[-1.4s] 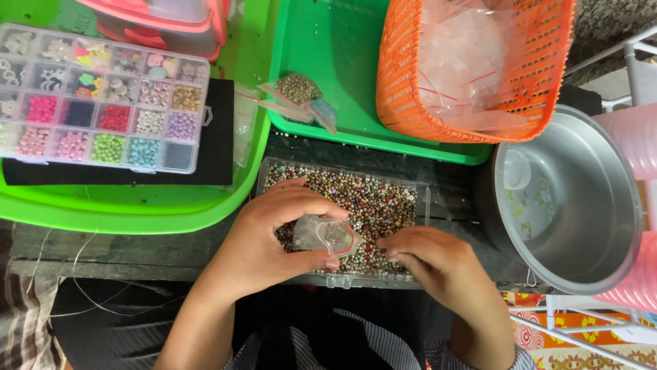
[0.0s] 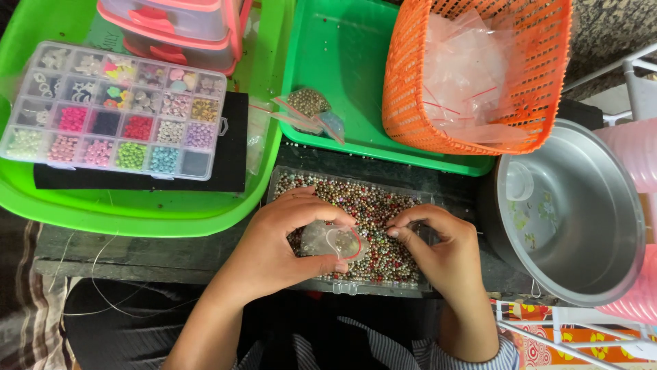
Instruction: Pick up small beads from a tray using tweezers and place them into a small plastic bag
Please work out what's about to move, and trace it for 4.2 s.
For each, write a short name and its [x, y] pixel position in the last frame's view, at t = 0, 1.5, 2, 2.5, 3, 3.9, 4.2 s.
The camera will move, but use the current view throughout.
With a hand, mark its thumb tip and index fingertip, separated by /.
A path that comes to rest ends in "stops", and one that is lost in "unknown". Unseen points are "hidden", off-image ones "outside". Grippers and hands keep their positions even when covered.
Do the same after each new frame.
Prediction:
small metal tweezers: hidden [391, 245] [451, 219] [433, 222] hidden hidden hidden
right hand: [390, 228]/[394, 230] [402, 254]/[411, 263] [435, 214]/[433, 212] [443, 226]/[440, 228] [438, 220]/[435, 214] [415, 207]/[413, 205] [436, 218]/[429, 219]

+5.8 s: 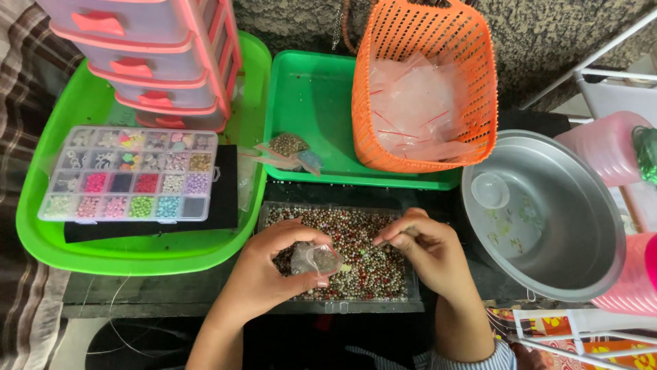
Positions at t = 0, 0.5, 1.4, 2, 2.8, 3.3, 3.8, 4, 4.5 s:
small metal tweezers: [395, 238] [352, 266] hidden hidden [370, 236] [366, 245] [363, 253] [358, 254] [352, 256]
right hand: [390, 235]/[383, 243] [379, 273]/[368, 276] [385, 219]/[378, 219] [387, 216]/[388, 218] [389, 233]/[396, 241] [387, 242]/[382, 233] [356, 262]/[354, 252] [351, 259]/[350, 255] [361, 266]/[377, 258]

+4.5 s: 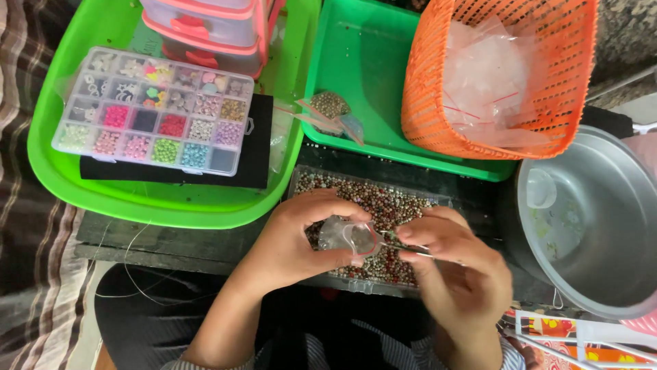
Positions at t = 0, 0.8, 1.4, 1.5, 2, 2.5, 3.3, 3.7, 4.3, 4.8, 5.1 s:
small clear zip bag: [348, 237] [350, 229] [348, 219] [347, 221] [347, 223] [347, 225] stops
left hand: [368, 257]/[368, 222] [363, 258]/[368, 209] [363, 250]/[364, 192] [362, 252]/[364, 194] [362, 249]/[363, 197] [362, 253]/[365, 198] [360, 255]/[362, 200] [361, 256]/[364, 201] stops
right hand: [408, 256]/[436, 252] [416, 237]/[409, 235] [385, 219]/[383, 221] [388, 216]/[385, 222] [383, 219]/[381, 222] [382, 221]/[380, 225] [392, 241]/[389, 245] [388, 240]/[384, 241] [437, 241]/[435, 250] [410, 201]/[407, 212] [397, 198]/[397, 208]

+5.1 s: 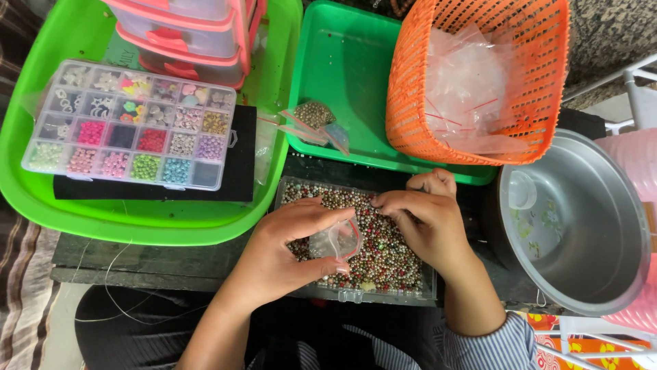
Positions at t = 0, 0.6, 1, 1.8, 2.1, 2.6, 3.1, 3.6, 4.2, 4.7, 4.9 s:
small metal tweezers: hidden hidden hidden hidden hidden [391, 235] hidden hidden [472, 226] hidden hidden
right hand: [384, 205]/[385, 215] [406, 221]/[405, 221] [390, 215]/[391, 213] [392, 212]/[391, 216] [382, 212]/[383, 217] [415, 243]/[407, 250] [383, 242]/[383, 237] [369, 232]/[370, 237] [471, 227]/[478, 222] [438, 243]/[434, 235] [431, 240]/[427, 239]

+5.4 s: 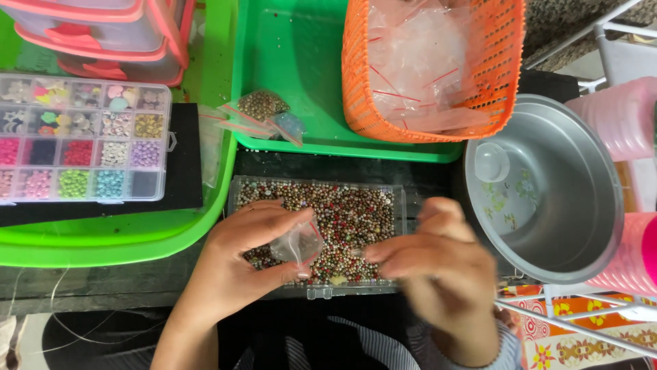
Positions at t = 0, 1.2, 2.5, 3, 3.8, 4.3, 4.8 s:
small clear zip bag: [297, 243] [298, 247] [293, 244] [286, 237] [274, 232] stops
small metal tweezers: hidden hidden hidden hidden [384, 215] [395, 218] [407, 221]
left hand: [314, 265]/[313, 214] [312, 272]/[310, 218] [309, 262]/[306, 215] [304, 260]/[295, 209] [295, 251]/[284, 203] stops
right hand: [397, 267]/[382, 278] [423, 233]/[419, 242] [361, 282]/[360, 282] [347, 244]/[343, 237] [380, 216]/[375, 207] [337, 277]/[314, 270] [401, 222]/[390, 217]

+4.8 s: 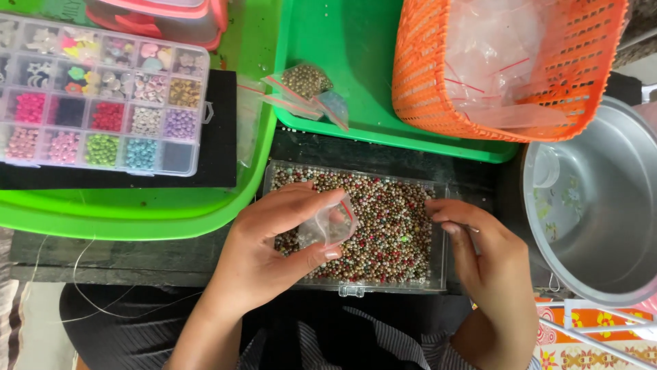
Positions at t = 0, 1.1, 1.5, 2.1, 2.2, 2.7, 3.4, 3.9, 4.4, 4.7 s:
small clear zip bag: [327, 223] [328, 225] [329, 230] [336, 248] stops
small metal tweezers: [458, 223] hidden hidden hidden hidden hidden hidden [393, 233] hidden hidden
left hand: [343, 246]/[342, 193] [347, 248]/[344, 197] [346, 250]/[346, 200] [353, 272]/[358, 221] [352, 268]/[357, 221] [354, 268]/[358, 220] [357, 269]/[358, 222] [354, 266]/[356, 221] stops
right hand: [450, 224]/[439, 217] [374, 258]/[367, 258] [389, 263]/[384, 268] [411, 234]/[405, 237] [410, 230]/[421, 226] [387, 224]/[386, 228] [383, 222]/[384, 222] [421, 243]/[418, 249] [454, 217]/[450, 217] [437, 205]/[436, 205]

